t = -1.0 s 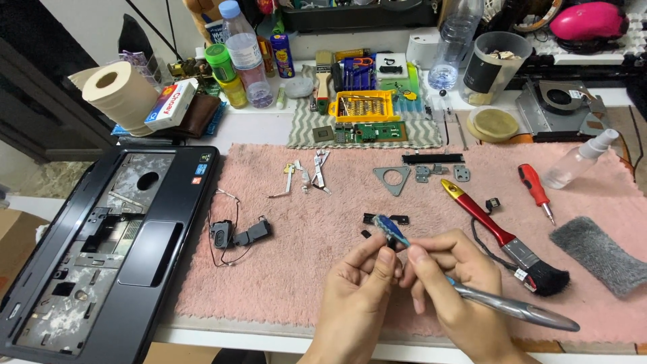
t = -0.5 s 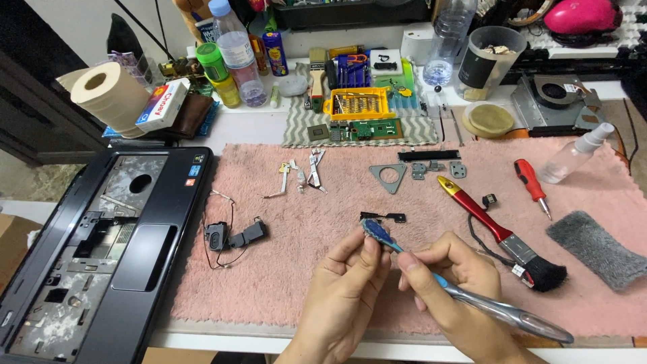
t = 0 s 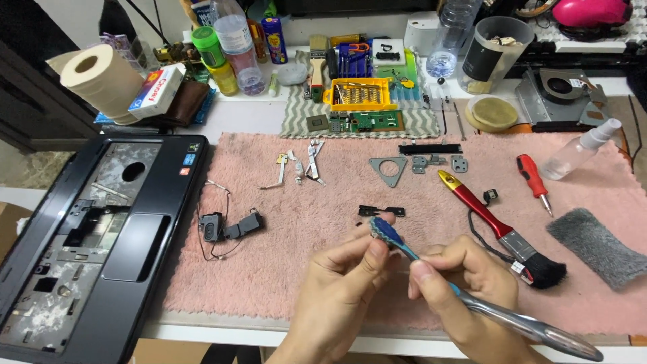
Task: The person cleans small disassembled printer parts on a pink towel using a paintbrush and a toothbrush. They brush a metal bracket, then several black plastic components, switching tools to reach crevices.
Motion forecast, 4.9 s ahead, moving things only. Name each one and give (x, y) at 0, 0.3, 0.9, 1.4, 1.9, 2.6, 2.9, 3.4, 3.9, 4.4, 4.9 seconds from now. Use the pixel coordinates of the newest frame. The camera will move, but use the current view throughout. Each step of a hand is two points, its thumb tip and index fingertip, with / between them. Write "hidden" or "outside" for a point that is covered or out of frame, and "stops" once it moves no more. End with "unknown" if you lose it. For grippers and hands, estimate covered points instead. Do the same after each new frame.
blue and silver toothbrush: (471, 300) (483, 302) (476, 294) (500, 282) (471, 279) (450, 294) (473, 287) (487, 281) (477, 288) (482, 295) (469, 300)
small black plastic piece: (377, 233) (373, 229) (366, 219) (381, 222) (360, 223) (361, 241) (384, 219) (380, 225) (384, 230) (387, 237) (391, 244)
left hand: (379, 245)/(394, 241) (383, 245)/(391, 241) (374, 236)/(379, 227) (378, 233)/(391, 222) (349, 229)/(357, 215) (350, 234)/(386, 199) (371, 238)/(382, 200) (374, 229)/(382, 212) (388, 240)/(391, 232) (396, 249)/(394, 245) (381, 238)/(386, 238)
right hand: (418, 269)/(430, 281) (427, 269)/(441, 282) (423, 263)/(437, 282) (454, 246)/(464, 259) (423, 250)/(427, 255) (408, 267)/(413, 269) (430, 253)/(434, 259) (438, 246)/(442, 258) (429, 255)/(432, 266) (425, 261)/(427, 268) (420, 264)/(423, 279)

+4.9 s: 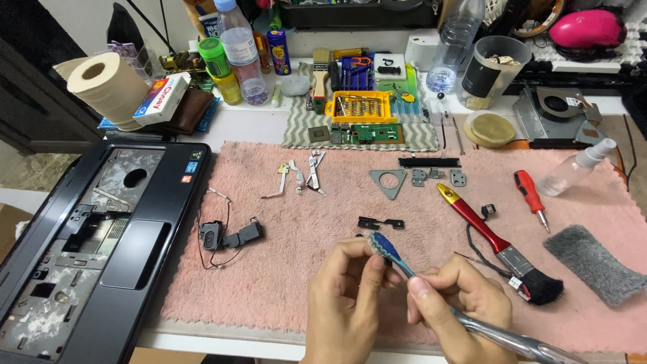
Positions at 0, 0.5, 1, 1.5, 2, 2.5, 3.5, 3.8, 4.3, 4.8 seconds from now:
blue and silver toothbrush: (465, 320) (459, 321) (459, 327) (463, 322) (466, 309) (462, 318) (491, 280) (494, 274) (497, 281) (442, 292)
small black plastic piece: (388, 262) (381, 245) (380, 251) (385, 249) (380, 257) (382, 243) hidden hidden (388, 236) (388, 236)
left hand: (379, 255)/(384, 255) (373, 252)/(379, 254) (377, 256)/(379, 251) (377, 256)/(381, 255) (380, 257)/(383, 256) (378, 257)/(381, 255) (383, 248)/(374, 244) (386, 241)/(370, 237) (365, 247)/(368, 236) (372, 242)/(369, 233)
right hand: (416, 282)/(420, 297) (417, 289)/(431, 308) (406, 299)/(430, 320) (420, 289)/(441, 308) (417, 283)/(437, 305) (418, 288)/(434, 302) (449, 249)/(455, 255) (454, 239)/(464, 251) (450, 244)/(455, 251) (403, 268)/(398, 247)

